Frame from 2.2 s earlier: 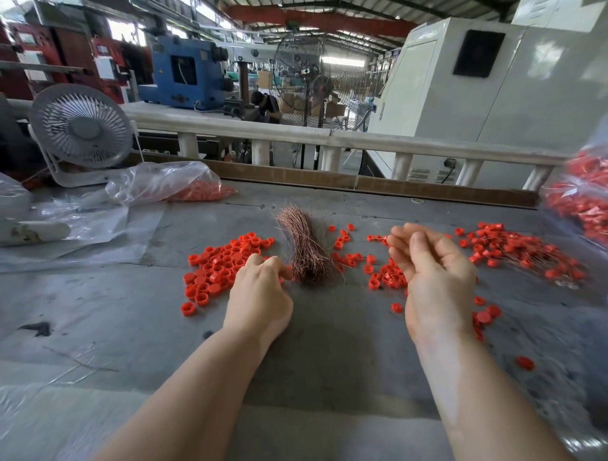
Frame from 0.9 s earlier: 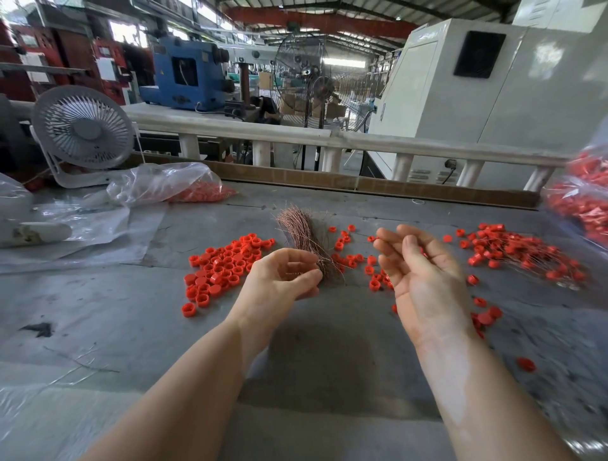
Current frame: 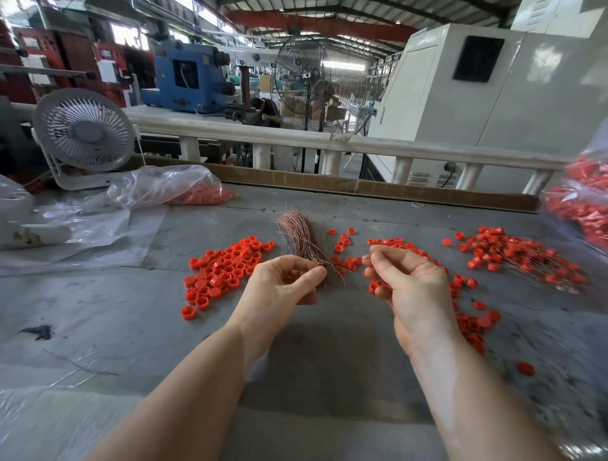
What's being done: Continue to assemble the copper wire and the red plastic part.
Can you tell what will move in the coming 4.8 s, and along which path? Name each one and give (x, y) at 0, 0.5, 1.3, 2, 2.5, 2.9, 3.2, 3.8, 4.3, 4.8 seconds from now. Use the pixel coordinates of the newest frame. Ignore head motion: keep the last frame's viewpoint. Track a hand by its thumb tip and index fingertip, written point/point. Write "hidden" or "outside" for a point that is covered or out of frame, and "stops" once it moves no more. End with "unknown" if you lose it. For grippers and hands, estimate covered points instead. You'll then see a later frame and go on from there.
red plastic cap: hidden (312, 306) (307, 320) (300, 299) (295, 286) (303, 305) (305, 302) (306, 285) (292, 263) (283, 271)
thin copper wire: (344, 265) (338, 274) (336, 277) (223, 278) (138, 279) stops
thin copper wire: hidden hidden hidden hidden hidden hidden (321, 288) (319, 290) (321, 263) (325, 249)
left hand: (324, 269)/(324, 273) (327, 277)/(330, 281) (329, 291)/(331, 300) (233, 238)/(243, 240) (297, 262)/(302, 267) (318, 277)/(321, 285) (317, 277)/(324, 286) (317, 269)/(319, 277) (299, 249)/(301, 251) (290, 247)/(292, 251)
right hand: (371, 254)/(369, 247) (347, 265)/(344, 262) (353, 262)/(349, 256) (359, 261)/(351, 261) (346, 285)/(335, 277) (345, 283)/(337, 275) (325, 288)/(317, 289) (312, 295)/(320, 295) (336, 272)/(344, 274) (358, 256)/(365, 250)

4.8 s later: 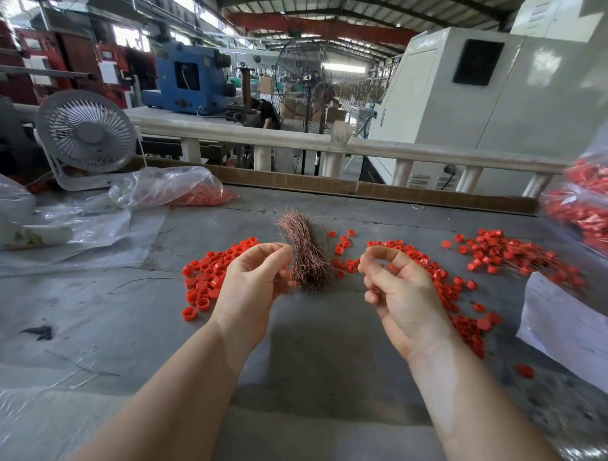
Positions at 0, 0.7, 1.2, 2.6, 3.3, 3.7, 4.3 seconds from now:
red plastic cap: (283, 273) (287, 274) (285, 276) (289, 277) hidden hidden (303, 307)
thin copper wire: (325, 251) (330, 251) (329, 255) (340, 262) (215, 280) (135, 292) (135, 292)
left hand: (290, 248)/(292, 252) (292, 249)/(294, 253) (290, 251)/(291, 254) (293, 262)/(293, 262) (235, 240)/(236, 242) (253, 240)/(260, 247) (314, 281)/(317, 285)
right hand: (358, 257)/(365, 252) (368, 257)/(372, 257) (366, 261)/(368, 263) (397, 262)/(393, 256) (392, 262)/(389, 257) (356, 275)/(349, 261) (334, 295)/(314, 259)

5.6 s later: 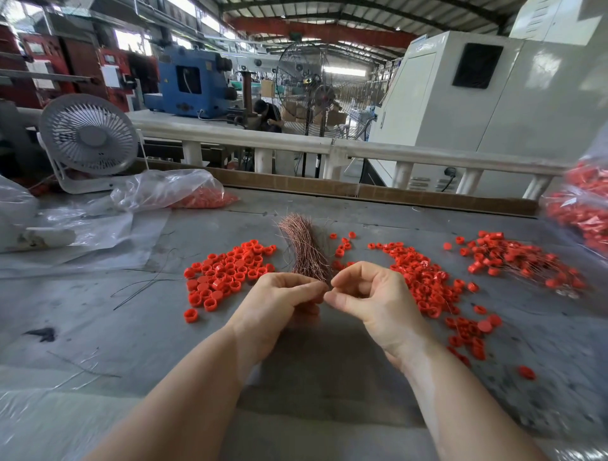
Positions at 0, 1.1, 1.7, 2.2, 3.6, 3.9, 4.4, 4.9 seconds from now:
red plastic cap: (306, 312) (284, 269) (278, 267) (273, 265) hidden hidden (325, 274) (320, 275)
thin copper wire: (329, 289) (321, 262) (333, 258) (340, 255) (326, 276) (333, 276) stops
left hand: (325, 286)/(329, 292) (290, 252)/(293, 253) (280, 250)/(287, 249) (276, 247)/(279, 249) (323, 275)/(330, 275) (323, 278)/(330, 268) (321, 278)/(328, 263) (322, 287)/(320, 258)
right hand: (318, 297)/(329, 286) (357, 277)/(350, 278) (380, 263)/(387, 255) (399, 262)/(405, 256) (328, 286)/(317, 266) (338, 277)/(329, 267) (343, 270)/(336, 265) (344, 272)/(336, 267)

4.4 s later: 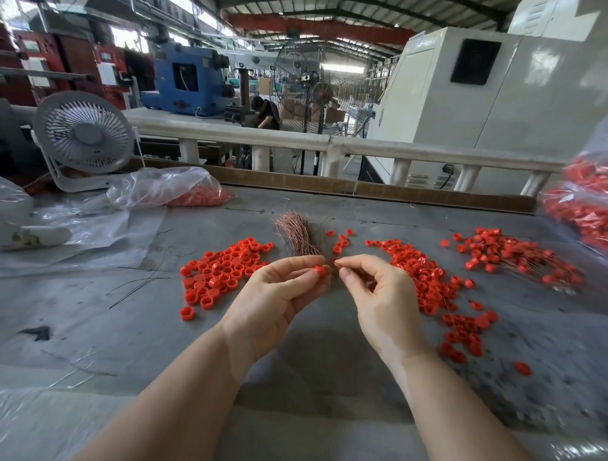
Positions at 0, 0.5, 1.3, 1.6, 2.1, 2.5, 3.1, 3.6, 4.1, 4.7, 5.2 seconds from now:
left hand: (318, 275)/(325, 261) (319, 284)/(317, 255) (320, 283)/(316, 254) (318, 278)/(316, 253) (315, 278)/(318, 253) (315, 278)/(315, 247) (311, 274)/(315, 256) (311, 277)/(317, 258) (315, 281)/(323, 257) (321, 285)/(323, 255) (326, 290)/(323, 258)

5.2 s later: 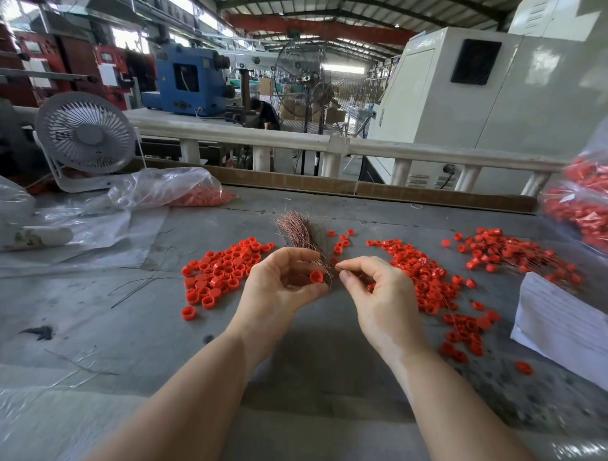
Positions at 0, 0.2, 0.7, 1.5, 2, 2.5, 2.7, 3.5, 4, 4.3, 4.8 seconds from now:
red plastic cap: (316, 278) (316, 278) (317, 278) (323, 278) (322, 270) (322, 270) (321, 269) (320, 268) (321, 266) stops
left hand: (327, 290)/(324, 257) (330, 291)/(324, 255) (330, 290)/(320, 252) (325, 286)/(327, 249) (320, 278)/(313, 240) (320, 280)/(317, 247) (321, 280)/(323, 252) (322, 278)/(325, 259) (321, 277)/(323, 257) (319, 279)/(323, 256) (318, 272)/(325, 254)
right hand: (341, 270)/(333, 266) (340, 270)/(332, 266) (340, 271)/(331, 266) (333, 273)/(322, 267) (333, 269)/(323, 267) (334, 269)/(323, 265) (334, 268)/(320, 261) (330, 273)/(326, 271) (331, 275)/(326, 273) (333, 271)/(328, 271) (335, 267)/(331, 268)

